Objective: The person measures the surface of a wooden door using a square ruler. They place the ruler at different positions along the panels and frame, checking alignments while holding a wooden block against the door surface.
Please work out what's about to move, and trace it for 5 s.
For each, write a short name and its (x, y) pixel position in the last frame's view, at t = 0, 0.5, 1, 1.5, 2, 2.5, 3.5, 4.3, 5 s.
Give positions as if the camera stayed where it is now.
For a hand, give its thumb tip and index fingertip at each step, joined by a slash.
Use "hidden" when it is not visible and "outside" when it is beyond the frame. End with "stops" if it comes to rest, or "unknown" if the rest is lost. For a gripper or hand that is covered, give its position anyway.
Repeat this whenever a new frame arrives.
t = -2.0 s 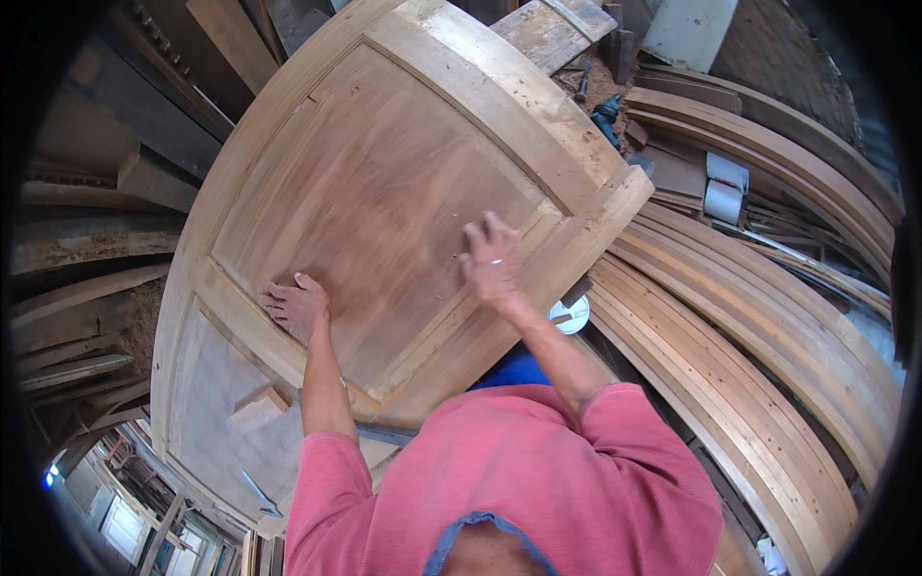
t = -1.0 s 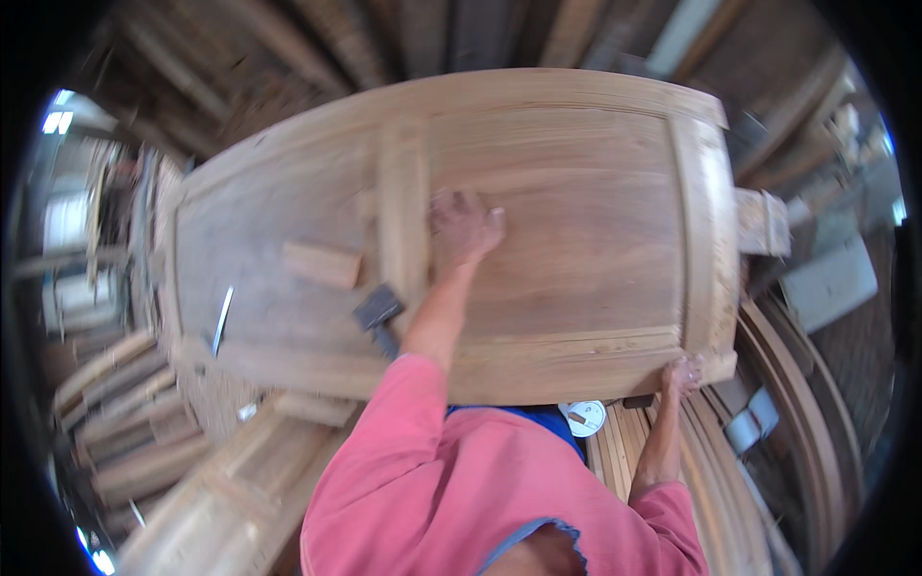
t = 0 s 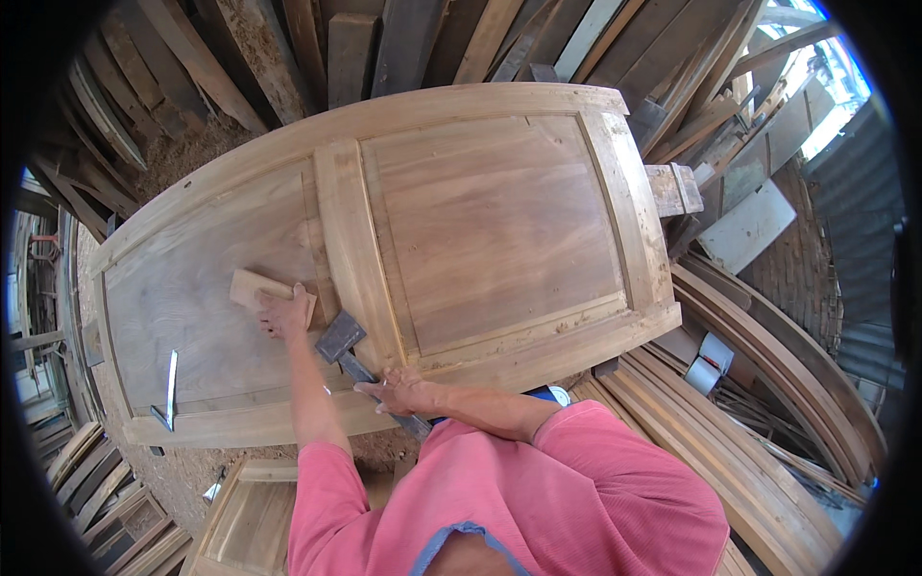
wooden block: (271, 295) (276, 287) (395, 281) (517, 262) (509, 278) (527, 282) (552, 291) stops
square-headed metal hammer: (356, 367) (365, 354) (601, 309) (664, 277) (649, 253) (639, 200) (643, 221) stops
left hand: (298, 288)/(254, 300) (298, 300)/(256, 287) (401, 312)/(361, 283) (522, 289)/(487, 261) (518, 300)/(483, 300) (542, 295)/(508, 311) (573, 243)/(551, 245) (582, 244)/(560, 243) unknown
right hand: (383, 414)/(365, 386) (404, 387)/(386, 361) (601, 345)/(601, 338) (658, 302)/(662, 295) (648, 275)/(648, 259) (639, 216)/(634, 198) (581, 92)/(580, 88) (582, 94)/(580, 96) (572, 80)/(576, 82)

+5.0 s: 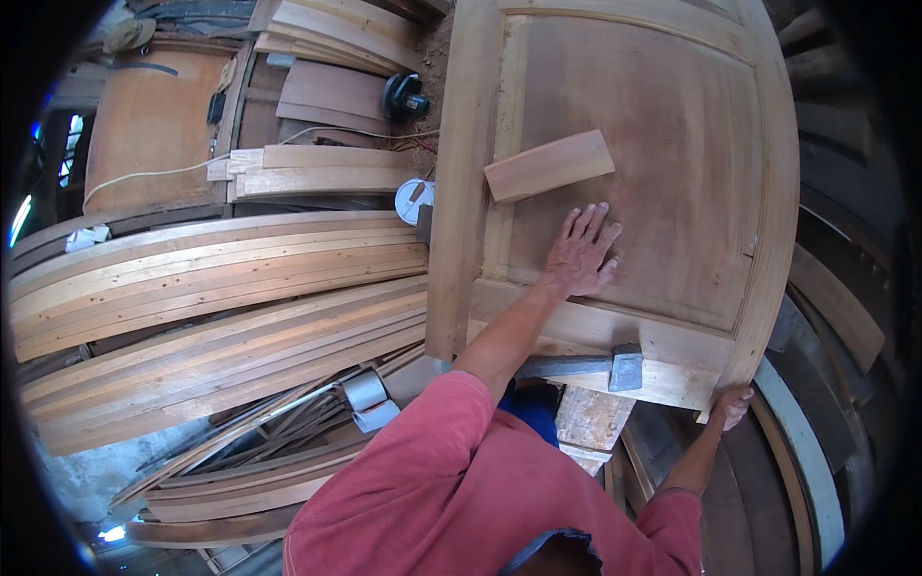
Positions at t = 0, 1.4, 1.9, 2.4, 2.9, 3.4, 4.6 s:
right hand: (751, 385)/(742, 394) (657, 305)/(663, 298) (593, 314)/(636, 299) (597, 314)/(639, 300) (592, 314)/(635, 297) (589, 305)/(631, 292) (565, 273)/(600, 275)

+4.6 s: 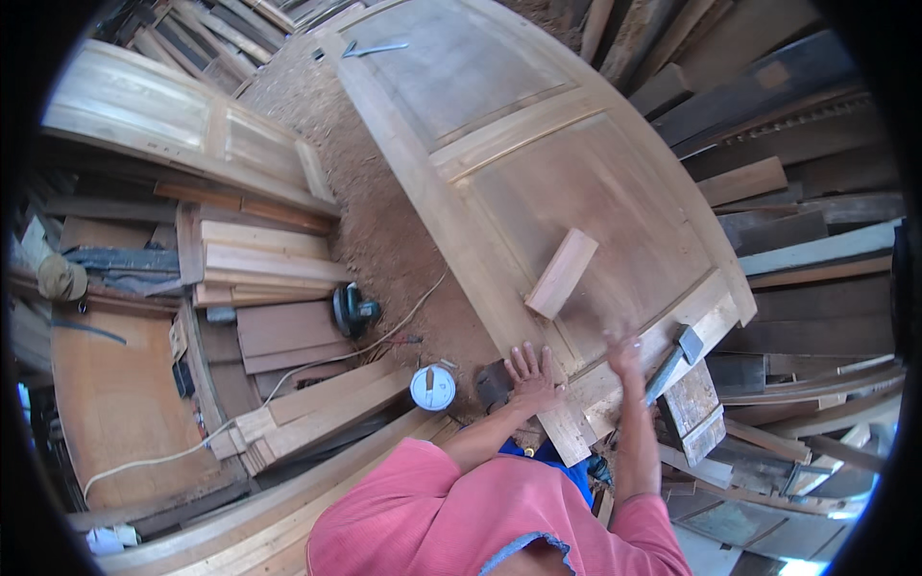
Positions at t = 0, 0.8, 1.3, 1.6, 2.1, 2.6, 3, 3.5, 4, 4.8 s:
metal square ruler: (369, 50) (369, 50) (369, 50) (369, 50) (369, 50) (369, 50) (369, 50) (369, 50) (369, 50) (408, 41)
left hand: (567, 387)/(546, 347) (542, 363)/(547, 363) (497, 284)/(494, 285) (472, 247)/(467, 249) (480, 246)/(478, 250) (470, 213)/(468, 220) (433, 173)/(435, 176) (414, 146)/(414, 135) (410, 78)/(408, 66) (413, 60)/(411, 57)
right hand: (609, 335)/(628, 317) (559, 357)/(558, 348) (495, 282)/(512, 278) (467, 238)/(485, 234) (488, 245)/(497, 240) (510, 236)/(522, 234) (488, 236)/(515, 240) (512, 190)/(522, 197) (465, 178)/(503, 174) (473, 168)/(494, 179)

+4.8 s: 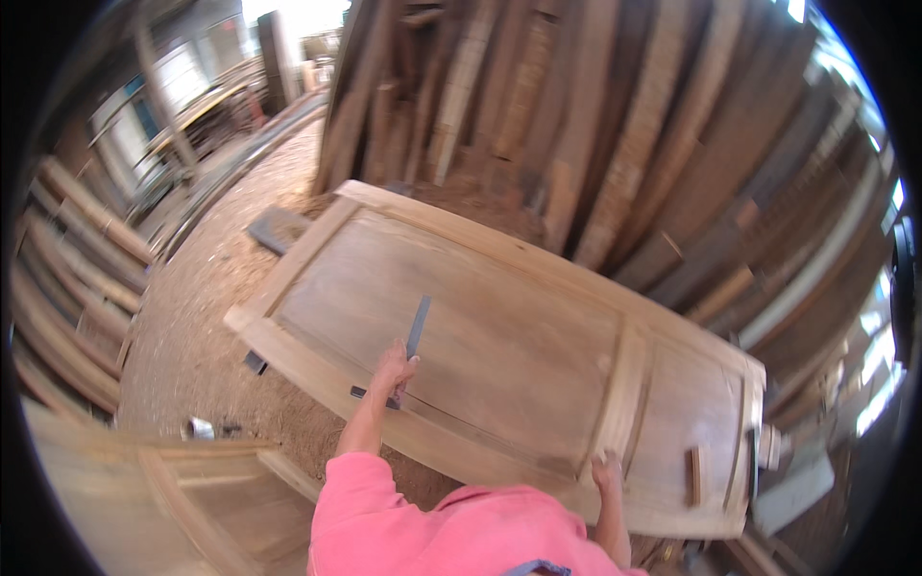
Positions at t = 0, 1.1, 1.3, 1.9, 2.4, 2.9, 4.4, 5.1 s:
metal square ruler: (412, 343) (692, 546) (701, 537) (724, 493) (731, 478) (711, 529) (722, 523) (743, 390)
left hand: (419, 360)/(406, 353) (604, 484)/(607, 455) (604, 480)/(605, 452) (638, 449)/(627, 429) (640, 435)/(627, 416) (665, 425)/(659, 406) (670, 404)/(665, 385) (675, 407)/(675, 385)
right hand: (594, 456)/(607, 448) (674, 561)/(672, 557) (684, 553)/(682, 549) (718, 510)/(713, 514) (724, 492)/(718, 499) (704, 545)/(695, 555) (719, 538)/(714, 549) (734, 411)/(739, 401)

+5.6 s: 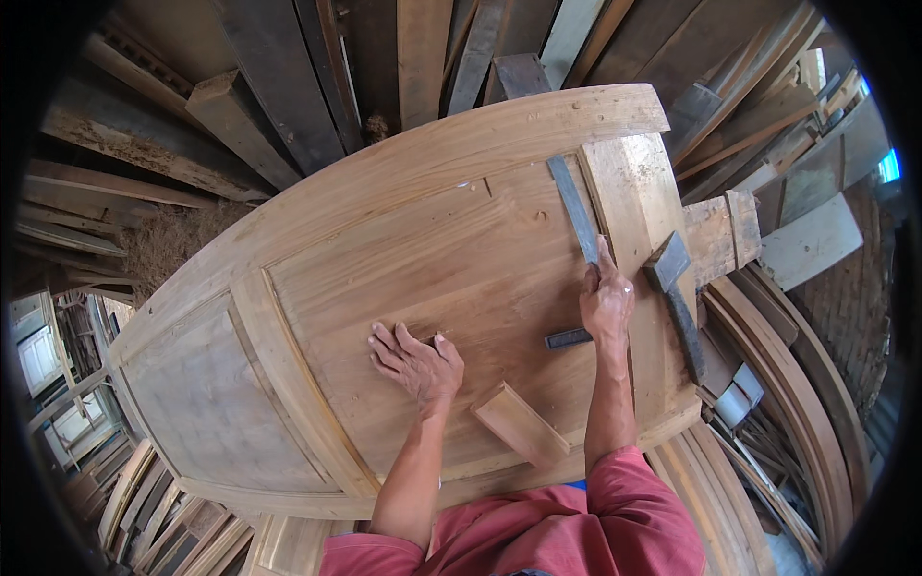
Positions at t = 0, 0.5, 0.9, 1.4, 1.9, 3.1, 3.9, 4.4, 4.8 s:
metal square ruler: (583, 233) (585, 234) (586, 235) (583, 236) (579, 235) (394, 277) (359, 280) (380, 268) (651, 220)
right hand: (594, 269)/(603, 237) (595, 270)/(603, 238) (596, 273)/(605, 242) (594, 273)/(602, 243) (593, 269)/(601, 240) (418, 284)/(426, 270) (369, 280)/(380, 264) (399, 276)/(404, 261) (679, 231)/(672, 231)

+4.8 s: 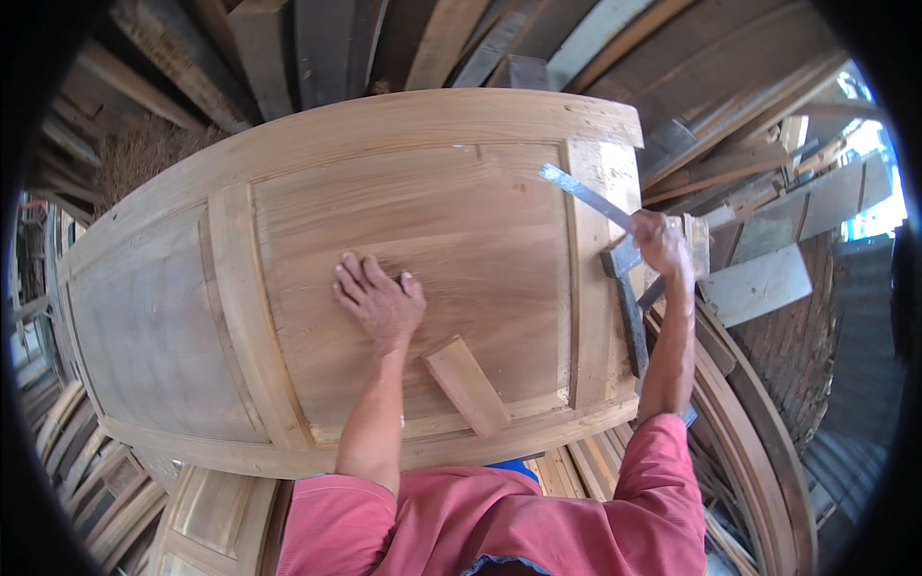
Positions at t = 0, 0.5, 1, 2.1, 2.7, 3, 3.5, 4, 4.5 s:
metal square ruler: (611, 212) (600, 206) (597, 202) (572, 244) (553, 292) (559, 304) (564, 320) (553, 317) (552, 320)
left hand: (404, 277)/(368, 257) (383, 282)/(352, 260) (379, 287)/(347, 264) (390, 279)/(358, 259) (405, 272)/(365, 250) (354, 324)/(325, 296) (347, 342)/(317, 318) (338, 344)/(309, 319) (333, 343)/(306, 323)
right hand: (635, 224)/(629, 225) (631, 208)/(623, 211) (633, 202)/(624, 203) (578, 266)/(585, 253) (545, 333)/(570, 304) (547, 349)/(574, 326) (551, 369)/(577, 351) (539, 371)/(574, 362) (546, 369)/(570, 364)

